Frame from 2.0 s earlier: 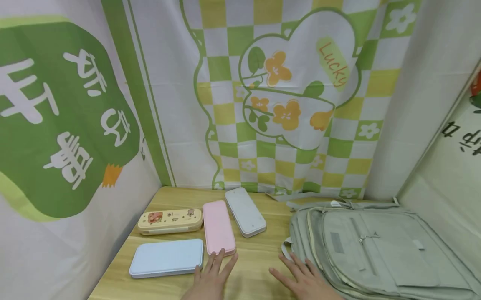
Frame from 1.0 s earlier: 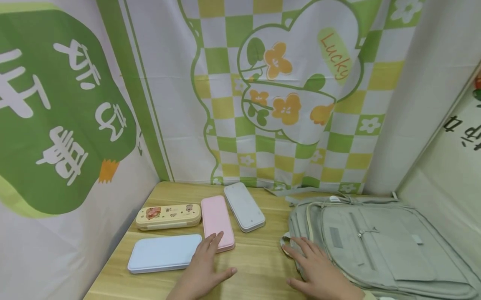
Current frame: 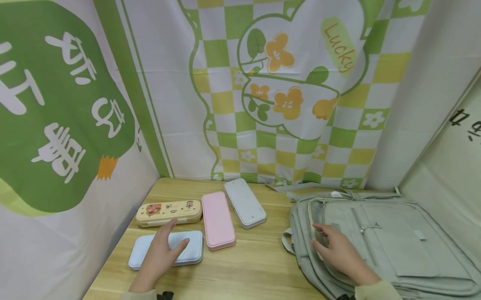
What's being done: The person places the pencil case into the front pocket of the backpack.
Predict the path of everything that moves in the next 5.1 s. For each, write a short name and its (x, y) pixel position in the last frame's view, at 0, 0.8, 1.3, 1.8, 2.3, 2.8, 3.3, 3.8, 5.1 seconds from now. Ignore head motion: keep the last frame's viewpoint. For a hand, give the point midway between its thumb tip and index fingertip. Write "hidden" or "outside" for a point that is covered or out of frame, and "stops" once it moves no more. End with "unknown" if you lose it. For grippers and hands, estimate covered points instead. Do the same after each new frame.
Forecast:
light blue pencil case: (173, 248) (173, 248) (174, 246) (176, 245) (176, 242) (175, 236) (179, 233) (185, 229) (274, 219)
left hand: (187, 227) (179, 241) (182, 246) (179, 248) (179, 245) (177, 233) unknown
right hand: (313, 231) (316, 234) (316, 235) (318, 234) (318, 234) (318, 234) (319, 234) (326, 228) (363, 206)

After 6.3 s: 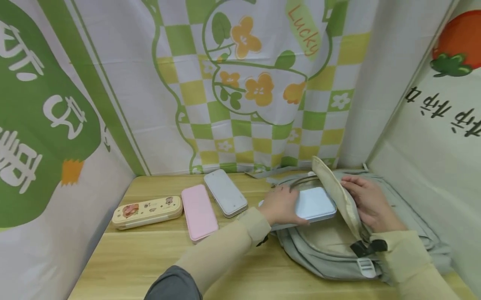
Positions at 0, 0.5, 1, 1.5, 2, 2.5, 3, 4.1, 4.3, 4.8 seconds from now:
light blue pencil case: (302, 206) (311, 212) (302, 214) (304, 214) (312, 206) (318, 203) (318, 202) (309, 205) stops
left hand: (304, 208) (310, 214) (286, 197) (278, 202) (293, 195) (305, 191) (307, 186) (215, 198) (202, 206) (194, 217)
right hand: (343, 180) (342, 182) (340, 182) (339, 183) (337, 185) (336, 187) (332, 186) (325, 191) stops

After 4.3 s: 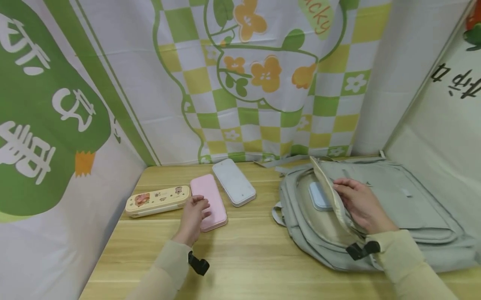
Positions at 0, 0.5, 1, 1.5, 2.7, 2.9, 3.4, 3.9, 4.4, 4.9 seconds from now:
left hand: (209, 197) (203, 207) (208, 207) (210, 205) (209, 208) (212, 205) (212, 202) (206, 209) (212, 213) (210, 218)

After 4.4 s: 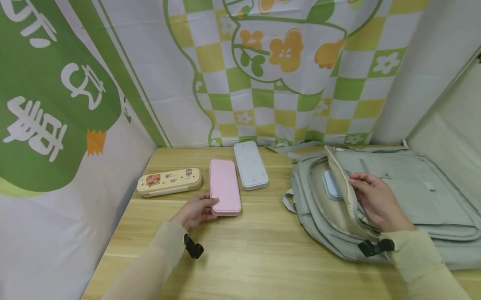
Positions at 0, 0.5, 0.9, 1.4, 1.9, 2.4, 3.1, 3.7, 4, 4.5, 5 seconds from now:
pink pencil case: (225, 187) (227, 191) (239, 187) (270, 193) (279, 196) (298, 198) (326, 203) (349, 211) (356, 213) (356, 214) (362, 215)
left hand: (222, 198) (221, 204) (230, 201) (256, 201) (264, 203) (283, 202) (307, 201) (331, 198) (338, 197) (328, 203) (340, 200)
right hand: (352, 177) (352, 178) (354, 176) (357, 173) (361, 169) (370, 167) (392, 157) (394, 158) (396, 159) (394, 161) (392, 162)

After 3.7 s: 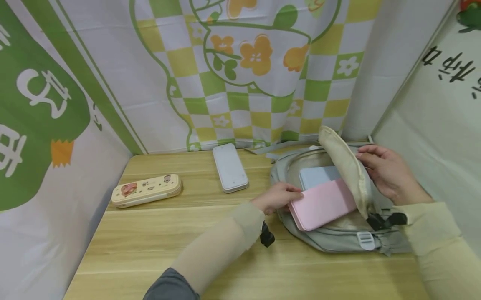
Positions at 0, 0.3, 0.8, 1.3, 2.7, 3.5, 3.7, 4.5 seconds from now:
pink pencil case: (322, 204) (328, 206) (328, 207) (334, 207) stops
left hand: (306, 193) (312, 192) (304, 199) (315, 195) (319, 190) (242, 181) (224, 182) (225, 175)
right hand: (358, 152) (359, 153) (358, 155) (356, 156) (349, 159) stops

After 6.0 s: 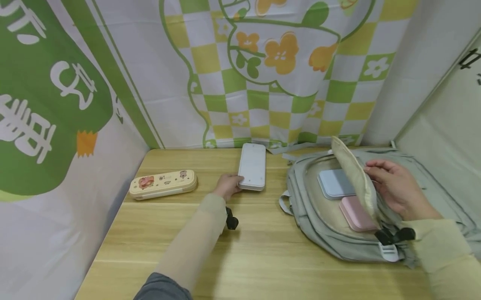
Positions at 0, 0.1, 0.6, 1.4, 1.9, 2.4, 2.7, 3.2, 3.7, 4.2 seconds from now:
pale grey pencil case: (253, 167) (253, 166) (259, 163) (307, 181) (320, 187) (330, 182) (332, 182) (337, 180) (341, 181) (342, 183)
left hand: (245, 176) (246, 176) (252, 175) (282, 180) (298, 180) (304, 175) (307, 175) (318, 173) (329, 176) (326, 176)
right hand: (367, 166) (367, 166) (371, 164) (383, 160) (383, 162) (380, 164) (379, 163) stops

